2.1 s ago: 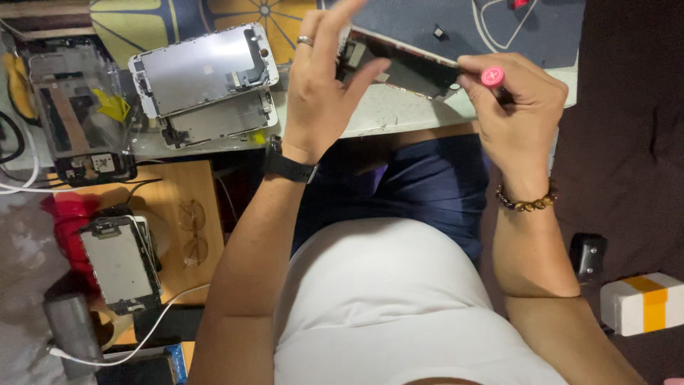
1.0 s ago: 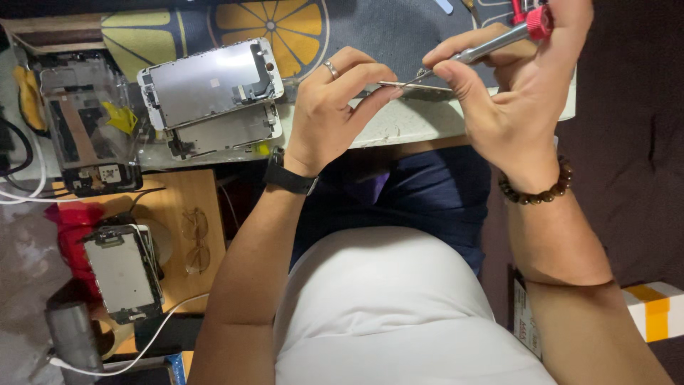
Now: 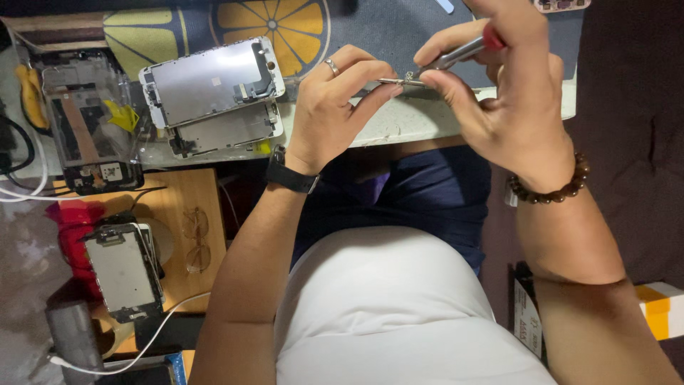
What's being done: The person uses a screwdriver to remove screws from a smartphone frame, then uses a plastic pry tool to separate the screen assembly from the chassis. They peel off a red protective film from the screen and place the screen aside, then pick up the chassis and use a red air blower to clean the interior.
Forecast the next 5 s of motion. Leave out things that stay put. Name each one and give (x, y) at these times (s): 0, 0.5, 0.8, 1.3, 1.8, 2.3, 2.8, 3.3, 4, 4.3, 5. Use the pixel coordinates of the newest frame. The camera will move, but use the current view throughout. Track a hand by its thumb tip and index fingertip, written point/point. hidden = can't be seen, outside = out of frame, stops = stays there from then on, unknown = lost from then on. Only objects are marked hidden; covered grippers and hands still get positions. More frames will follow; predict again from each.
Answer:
silver screwdriver with red cap: (454, 56) (435, 52) (442, 52) (428, 53) (433, 51) (442, 48) (442, 54) (493, 40) (478, 60) (468, 69) (525, 52)
left hand: (399, 88)/(389, 75) (397, 86)/(388, 74) (397, 86)/(388, 75) (394, 83)/(387, 72) (395, 85)/(388, 73) (395, 86)/(389, 74) (396, 84)/(390, 72) (391, 80)/(387, 61) (395, 83)/(391, 75) (400, 89)/(398, 76) (396, 84)/(392, 63)
right hand: (426, 73)/(477, 6) (420, 68)/(435, 21) (434, 65)/(445, 38) (416, 66)/(430, 37) (414, 73)/(436, 16) (425, 74)/(444, 24) (427, 74)/(440, 4) (469, 57)/(518, 10) (451, 69)/(506, 31) (436, 81)/(492, 39) (498, 76)/(593, 9)

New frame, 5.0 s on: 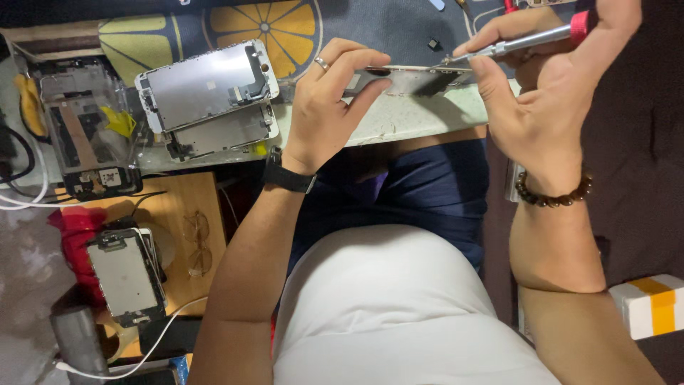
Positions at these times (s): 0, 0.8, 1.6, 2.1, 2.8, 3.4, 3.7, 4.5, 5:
white-framed phone screen assembly: (407, 79) (405, 81) (403, 81) (418, 83) (408, 81) (408, 77) (405, 77) (422, 76) (410, 79)
silver screwdriver with red cap: (513, 45) (509, 54) (484, 45) (459, 51) (441, 43) (439, 42) (440, 40) (504, 53) (521, 57)
left hand: (388, 81)/(383, 60) (384, 81)/(382, 67) (385, 80)/(382, 64) (412, 78)/(416, 60) (399, 79)/(393, 69) (394, 70)/(391, 61) (395, 73)/(392, 62) (420, 78)/(415, 61) (416, 81)/(399, 71)
right hand: (488, 70)/outside (477, 65)/(553, 9) (453, 64)/(495, 7) (447, 69)/(477, 26) (425, 62)/(448, 24) (420, 60)/(451, 27) (422, 58)/(453, 12) (472, 56)/(570, 4) (474, 70)/(606, 21)

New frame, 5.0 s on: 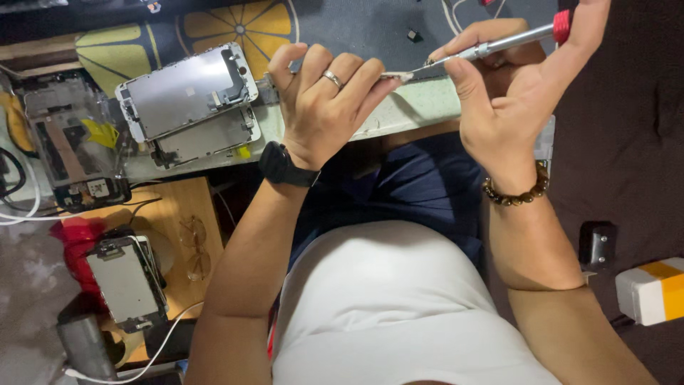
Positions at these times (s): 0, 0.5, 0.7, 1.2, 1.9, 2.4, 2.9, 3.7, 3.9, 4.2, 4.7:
white-framed phone screen assembly: (387, 76) (387, 80) (387, 80) (385, 78) (383, 81) (384, 79) (383, 79) (383, 80) (375, 81) (368, 89) (385, 76)
silver screwdriver with red cap: (494, 46) (476, 53) (471, 55) (439, 54) (414, 68) (420, 61) (420, 60) (438, 55) (474, 49) (469, 67) (463, 74)
left hand: (394, 78)/(374, 69) (395, 82)/(375, 74) (394, 80)/(376, 73) (390, 80)/(373, 73) (389, 82)/(372, 75) (387, 81)/(373, 74) (389, 80)/(373, 74) (390, 81)/(374, 75) (386, 80)/(379, 55) (387, 84)/(385, 69) (387, 84)/(388, 81)
right hand: (450, 62)/(574, 3) (433, 72)/outside (427, 70)/(532, 3) (417, 77)/(452, 54) (415, 70)/(423, 59) (416, 69)/(426, 46) (416, 68)/(421, 46) (427, 68)/(443, 39) (459, 65)/(489, 35) (458, 74)/(500, 47) (449, 81)/(484, 61)

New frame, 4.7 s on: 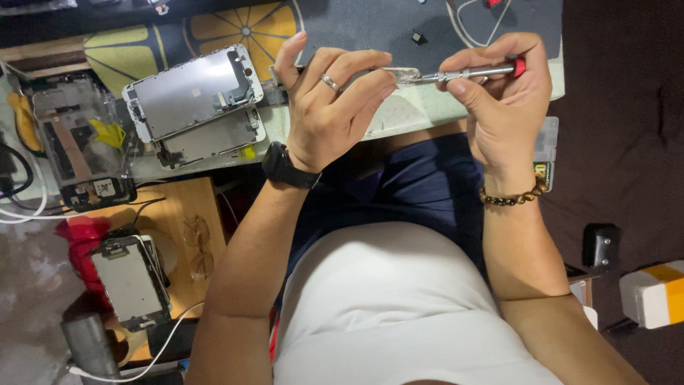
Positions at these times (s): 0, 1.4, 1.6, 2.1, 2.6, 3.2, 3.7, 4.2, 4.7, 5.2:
white-framed phone screen assembly: (387, 75) (342, 65) (348, 69) (371, 74) (377, 84) (372, 87) (367, 89) (334, 92) stops
silver screwdriver with red cap: (465, 74) (460, 86) (435, 82) (459, 69) (436, 31) (394, 54) (370, 57) (328, 69) (330, 80) (331, 82)
left hand: (388, 83)/(390, 81) (325, 71)/(289, 22) (329, 74)/(288, 35) (345, 78)/(329, 47) (356, 90)/(352, 76) (359, 96)/(358, 82) (354, 94)/(352, 76) (355, 98)/(357, 82) stops
right hand: (451, 81)/(487, 61) (452, 88)/(486, 65) (426, 89)/(459, 63) (447, 76)/(486, 48) (422, 50)/outside (378, 71)/(409, 7) (359, 73)/(360, 17) (330, 89)/(317, 54) (327, 87)/(312, 59) (330, 85)/(317, 52)

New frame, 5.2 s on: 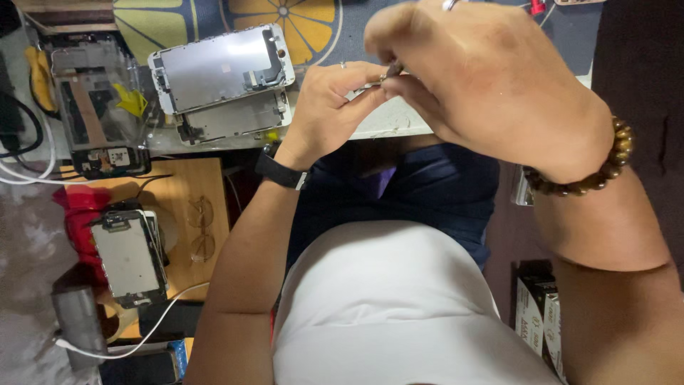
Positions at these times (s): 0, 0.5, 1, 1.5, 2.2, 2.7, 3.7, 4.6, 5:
white-framed phone screen assembly: (374, 84) (370, 85) (368, 88) (423, 84) (431, 87) (432, 89) (423, 90) (400, 85) (396, 83)
silver screwdriver with red cap: (394, 70) (395, 66) (397, 67) (502, 43) (509, 56) (499, 74) (475, 76) (434, 68) (438, 64)
left hand: (390, 91)/(395, 77) (389, 91)/(394, 75) (391, 90)/(395, 79) (391, 89)/(398, 78) (416, 89)/(409, 78) (414, 92)/(405, 83) (410, 93)/(404, 84) (410, 91)/(399, 83) (409, 89)/(400, 80)
right hand: (387, 74)/(391, 36) (394, 82)/(400, 34) (384, 78)/(389, 27) (477, 51)/(534, 4) (471, 56)/(547, 22) (463, 87)/(538, 40) (439, 83)/(478, 36) (427, 82)/(435, 58) (427, 87)/(449, 53)

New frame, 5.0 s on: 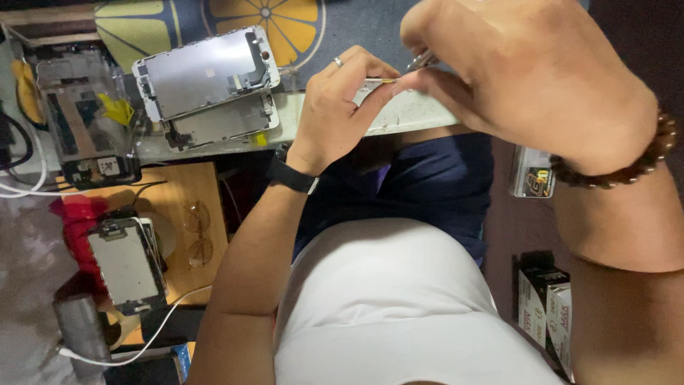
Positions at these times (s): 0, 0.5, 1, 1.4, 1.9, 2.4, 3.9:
white-framed phone screen assembly: (385, 80) (391, 81) (390, 81) (393, 83) (416, 83) (420, 88) (405, 88)
silver screwdriver with red cap: (421, 60) (424, 66) (424, 67) (430, 63) (453, 57) (483, 71) (522, 84)
left hand: (398, 86)/(389, 77) (399, 86)/(388, 78) (399, 86)/(390, 77) (398, 89)/(389, 79) (400, 88)/(389, 80) (404, 92)/(395, 81) (418, 88)/(391, 80)
right hand: (411, 83)/(431, 48) (416, 83)/(421, 56) (419, 81)/(414, 60) (422, 77)/(426, 48) (450, 69)/(462, 37) (461, 62)/(512, 27) (490, 89)/(557, 63)

